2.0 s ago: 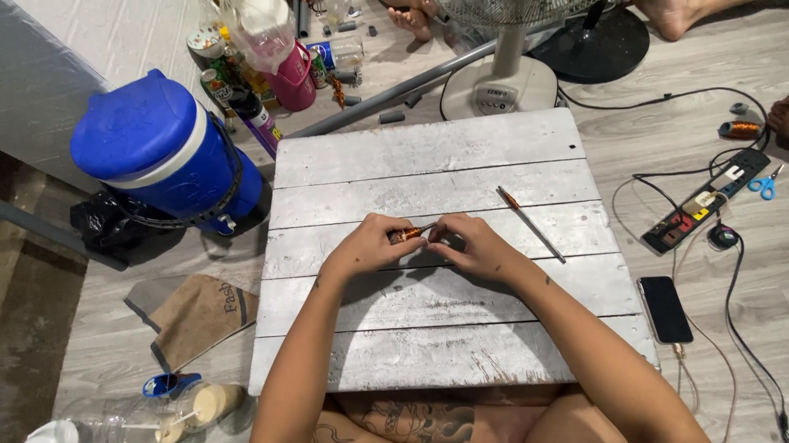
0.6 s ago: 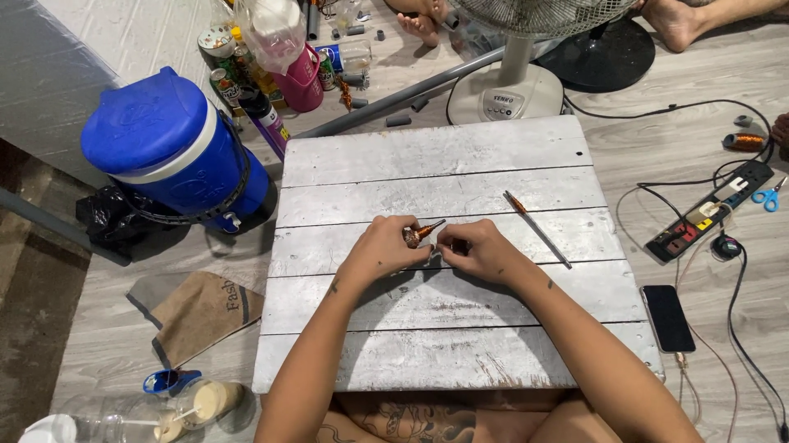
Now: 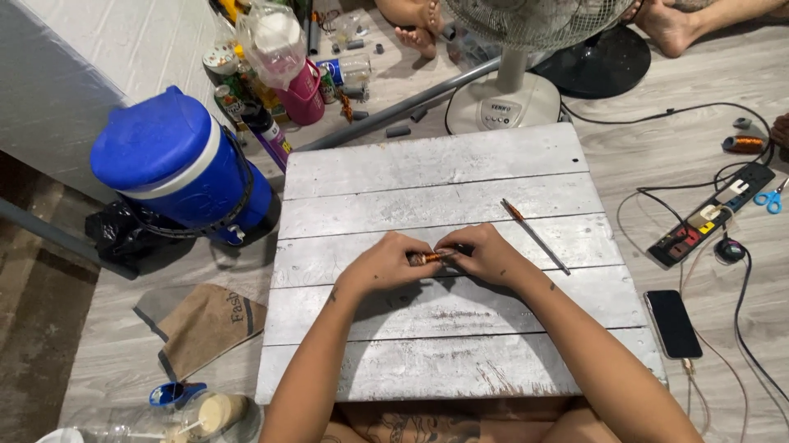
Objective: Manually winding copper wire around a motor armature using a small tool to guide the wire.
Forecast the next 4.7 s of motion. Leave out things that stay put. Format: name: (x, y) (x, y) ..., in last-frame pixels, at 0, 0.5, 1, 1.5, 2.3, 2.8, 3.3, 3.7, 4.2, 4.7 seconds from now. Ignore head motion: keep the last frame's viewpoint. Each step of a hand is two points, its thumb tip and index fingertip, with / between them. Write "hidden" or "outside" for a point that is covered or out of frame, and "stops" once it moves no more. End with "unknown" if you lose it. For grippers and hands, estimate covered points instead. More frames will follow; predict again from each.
thick copper-wound armature: (422, 258) (425, 256) (416, 243) (418, 248) (425, 247) (420, 241) (418, 242) (416, 243) (429, 268) (428, 245)
left hand: (437, 270)/(429, 271) (439, 265)/(428, 258) (432, 258)/(422, 252) (435, 252)/(423, 250) (434, 254)/(423, 251) (440, 244)/(432, 247) (435, 243)/(429, 252) (435, 243)/(429, 254) (446, 276)/(437, 280) (441, 250)/(434, 247)

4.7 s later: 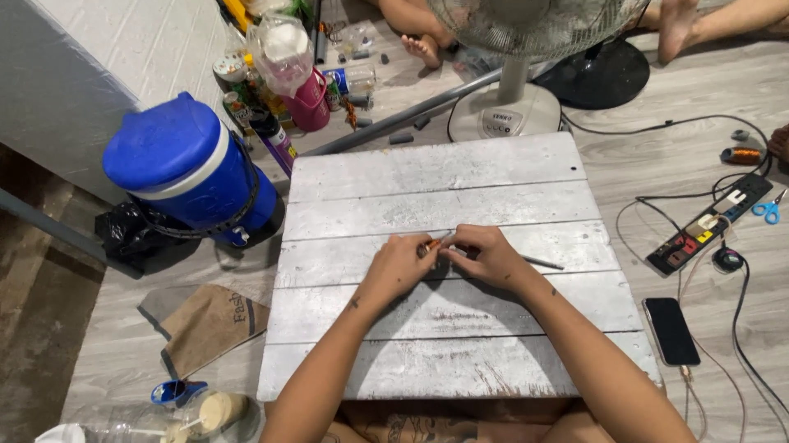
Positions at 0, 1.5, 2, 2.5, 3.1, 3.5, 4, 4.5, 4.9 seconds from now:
thick copper-wound armature: (428, 247) (434, 261) (417, 241) (401, 228) (322, 217) (275, 230) (289, 227) (405, 257) (411, 259)
thin gray rod with copper wire: (528, 260) hidden hidden (466, 246) (516, 219) (555, 202) (547, 197) (548, 208) (546, 211)
left hand: (441, 252)/(434, 250) (447, 269)/(431, 273) (434, 245)/(428, 246) (416, 224)/(416, 238) (326, 192)/(333, 207) (259, 191)/(271, 207) (283, 192)/(296, 209) (422, 259)/(413, 252) (415, 261)/(407, 253)
right hand: (443, 252)/(440, 250) (457, 244)/(434, 207) (454, 249)/(431, 218) (454, 255)/(440, 215) (496, 225)/(489, 209) (544, 201)/(538, 194) (549, 195)/(550, 190) (549, 213)/(555, 218) (550, 224)/(554, 225)

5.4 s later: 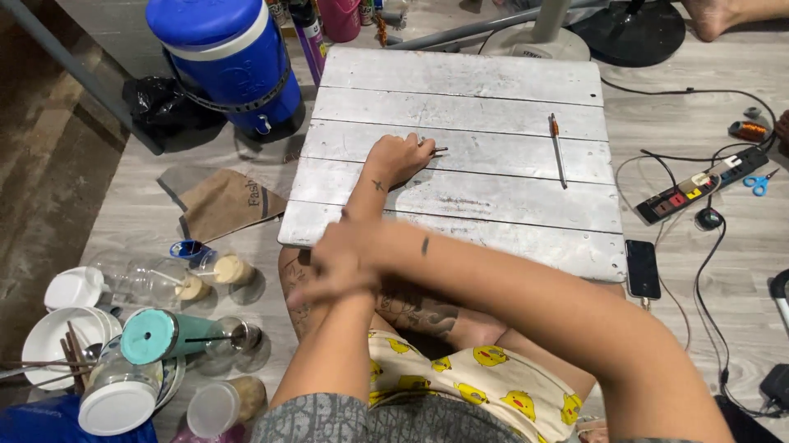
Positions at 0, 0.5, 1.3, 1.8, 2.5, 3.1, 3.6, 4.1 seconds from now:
thick copper-wound armature: (427, 153) (430, 149) (430, 149) (436, 154) (457, 132) (431, 112) (427, 112) (435, 129)
left hand: (424, 150)/(420, 143) (430, 145)/(418, 144) (428, 148)/(423, 143) (430, 145)/(428, 142) (460, 132)/(451, 127) (453, 107)/(440, 112) (447, 110)/(431, 118) (444, 136)/(438, 124)
right hand: (295, 303)/(336, 289) (340, 438)/(325, 434) (348, 356)/(324, 330) (284, 330)/(263, 316) (479, 68)/(456, 53) (450, 117)/(434, 115) (451, 120)/(449, 121) (460, 109)/(459, 108)

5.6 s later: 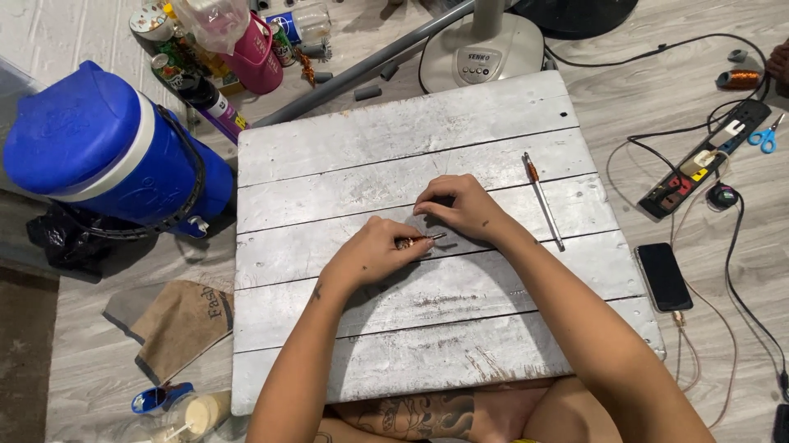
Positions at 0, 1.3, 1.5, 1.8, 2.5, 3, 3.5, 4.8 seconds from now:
thick copper-wound armature: (408, 242) (408, 247) (400, 230) (389, 215) (399, 240) (390, 215) (403, 232) (384, 215)
left hand: (429, 245)/(422, 255) (424, 257)/(416, 259) (417, 238)/(408, 235) (409, 220)/(399, 220) (417, 252)/(412, 253) (409, 221)/(394, 220) (420, 237)/(407, 233) (397, 209)/(395, 218)

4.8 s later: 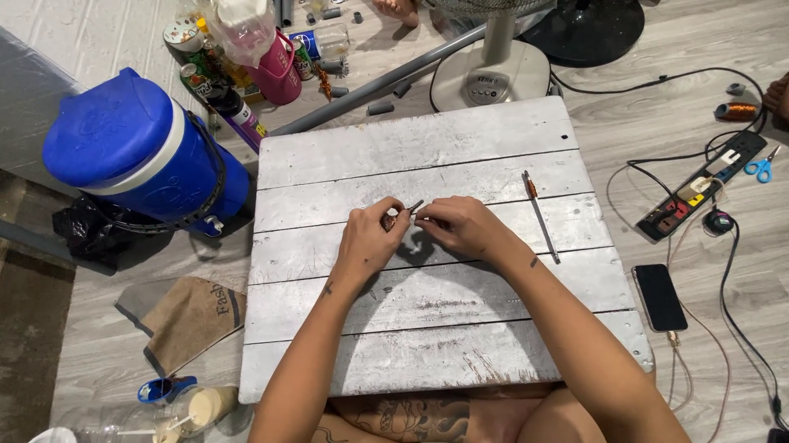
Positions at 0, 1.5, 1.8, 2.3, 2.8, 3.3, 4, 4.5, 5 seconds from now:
thick copper-wound armature: (393, 219) (396, 220) (396, 226) (397, 230) (404, 251) (403, 226) (409, 254) (398, 228) (391, 222)
left hand: (406, 214)/(403, 223) (406, 218)/(405, 225) (399, 207)/(402, 233) (401, 214)/(397, 245) (425, 256)/(408, 276) (405, 222)/(398, 247) (426, 259)/(407, 273) (410, 226)/(412, 239) (411, 219)/(407, 237)

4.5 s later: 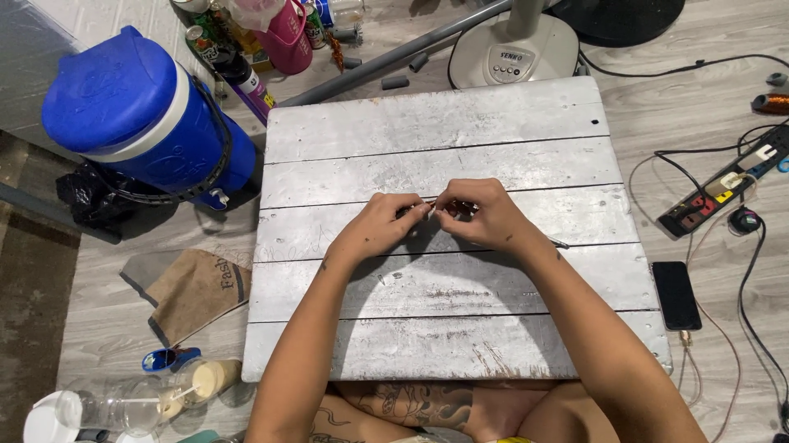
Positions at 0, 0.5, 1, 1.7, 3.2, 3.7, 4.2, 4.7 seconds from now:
thick copper-wound armature: (409, 210) (403, 204) (404, 210) (423, 219) (413, 207) (402, 209) (393, 203) (359, 210)
thin gray rod with copper wire: (556, 244) (556, 244) (556, 244) (556, 244) (556, 244) (485, 206) (490, 185) (530, 197)
left hand: (422, 209)/(423, 223) (423, 201)/(418, 220) (424, 209)/(414, 232) (435, 223)/(430, 221) (431, 211)/(424, 213) (425, 211)/(415, 231) (412, 193)/(409, 218) (355, 165)/(367, 187)
right hand: (434, 214)/(437, 214) (434, 222)/(442, 217) outside/(251, 437) outside/(258, 437) (292, 431)/(286, 427) (477, 219)/(466, 189) (494, 194)/(481, 173) (490, 191)/(481, 186)

